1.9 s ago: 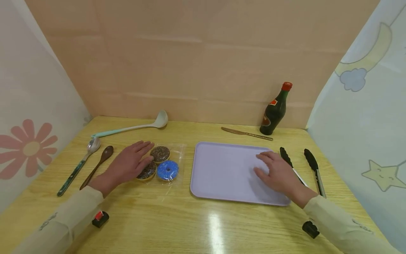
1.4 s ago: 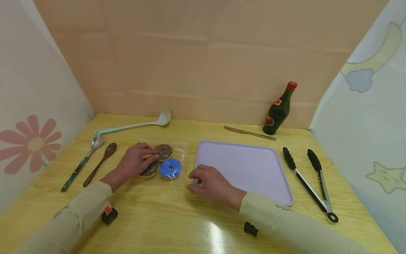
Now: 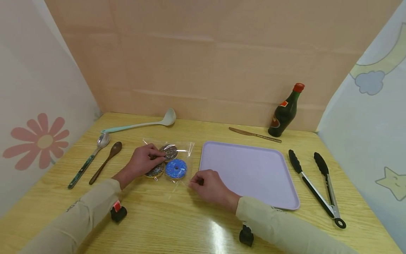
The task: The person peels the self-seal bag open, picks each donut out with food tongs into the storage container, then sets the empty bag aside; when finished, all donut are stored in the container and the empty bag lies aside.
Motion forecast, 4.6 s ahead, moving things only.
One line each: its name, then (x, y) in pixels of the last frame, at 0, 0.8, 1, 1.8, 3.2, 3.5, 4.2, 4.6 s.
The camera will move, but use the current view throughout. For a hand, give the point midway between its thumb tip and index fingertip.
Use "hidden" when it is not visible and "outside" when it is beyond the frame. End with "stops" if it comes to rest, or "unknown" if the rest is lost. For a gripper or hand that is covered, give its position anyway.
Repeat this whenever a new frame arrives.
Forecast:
right hand: (192, 188) (200, 187) (194, 182) (190, 171) (200, 163) (193, 157) (196, 155) (200, 156)

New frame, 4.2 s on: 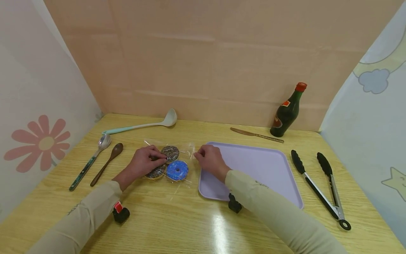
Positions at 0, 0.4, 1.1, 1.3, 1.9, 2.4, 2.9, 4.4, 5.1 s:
black and steel food tongs: (324, 187) (324, 187) (324, 187) (324, 187) (324, 187) (324, 187) (324, 187) (323, 186) (287, 172)
left hand: (167, 161) (167, 161) (167, 161) (163, 160) (161, 161) (156, 158) stops
right hand: (198, 156) (201, 156) (205, 159) (200, 168) (201, 173) (203, 173) (248, 188) (330, 192) (297, 180)

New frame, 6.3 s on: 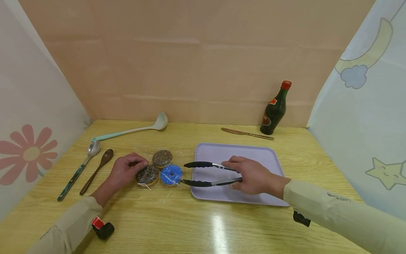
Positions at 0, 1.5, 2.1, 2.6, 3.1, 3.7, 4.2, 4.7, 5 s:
blue frosted donut: (171, 175) (174, 172) (197, 164) (210, 159) stops
black and steel food tongs: (219, 175) (214, 174) (236, 173) (247, 170) (247, 170) (243, 169) (222, 178) (212, 177) (207, 176)
right hand: (229, 176) (224, 177) (247, 176) (258, 175) (258, 175) (253, 174) (232, 183) (222, 182) (217, 180)

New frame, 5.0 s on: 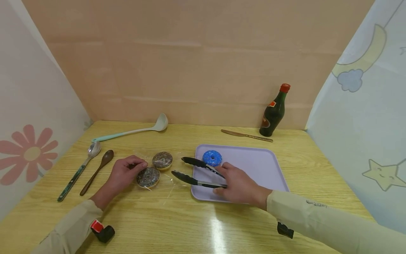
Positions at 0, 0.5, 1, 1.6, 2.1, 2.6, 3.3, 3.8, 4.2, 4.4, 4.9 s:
chocolate sprinkle donut: (162, 161) (162, 161) (162, 161) (162, 161) (163, 162) (169, 162) (189, 169) (218, 169) (232, 163) (235, 160) (235, 159)
black and steel food tongs: (207, 176) (207, 175) (204, 176) (198, 176) (197, 177) (203, 178) (227, 188) (256, 193) (267, 188) (269, 184) (267, 182)
right hand: (217, 181) (216, 181) (212, 181) (205, 179) (204, 178) (210, 181) (238, 196) (268, 202) (280, 197) (282, 193) (280, 190)

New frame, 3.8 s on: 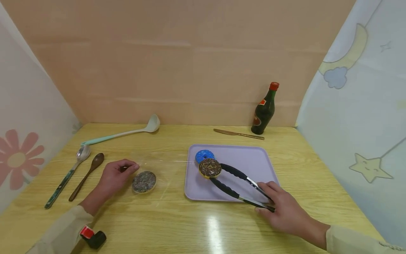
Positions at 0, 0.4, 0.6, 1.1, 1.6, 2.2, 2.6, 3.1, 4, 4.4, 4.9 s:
chocolate sprinkle donut: (210, 168) (223, 162) (227, 159) stops
chocolate sprinkle donut: (144, 182) (144, 182) (144, 182) (144, 182) (144, 182) (144, 182) (144, 182) (144, 182) (143, 185) (154, 173) (182, 170)
black and steel food tongs: (248, 190) (259, 185) (260, 182) (258, 180) (256, 176) (221, 179) (202, 179) (193, 181) (187, 185) (196, 179) (223, 182)
right hand: (259, 199) (271, 194) (273, 190) (271, 187) (268, 184) (231, 184) (212, 182) (203, 182) (197, 186) (206, 182) (234, 187)

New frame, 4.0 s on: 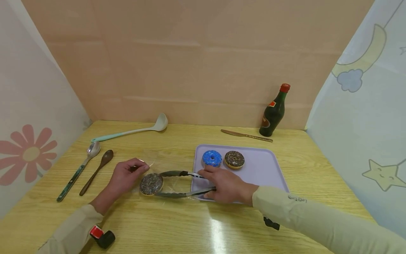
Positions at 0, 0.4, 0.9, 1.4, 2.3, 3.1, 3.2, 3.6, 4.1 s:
chocolate sprinkle donut: (151, 184) (161, 173) (189, 170) (225, 163) (260, 161) stops
black and steel food tongs: (193, 185) (203, 180) (230, 184) (264, 185) (297, 186) (303, 180) (307, 180) (312, 182) (312, 181)
left hand: (148, 170) (147, 168) (143, 167) (139, 168) stops
right hand: (203, 186) (212, 183) (241, 190) (276, 193) (311, 196) (315, 189) (317, 189) (321, 189) (322, 187)

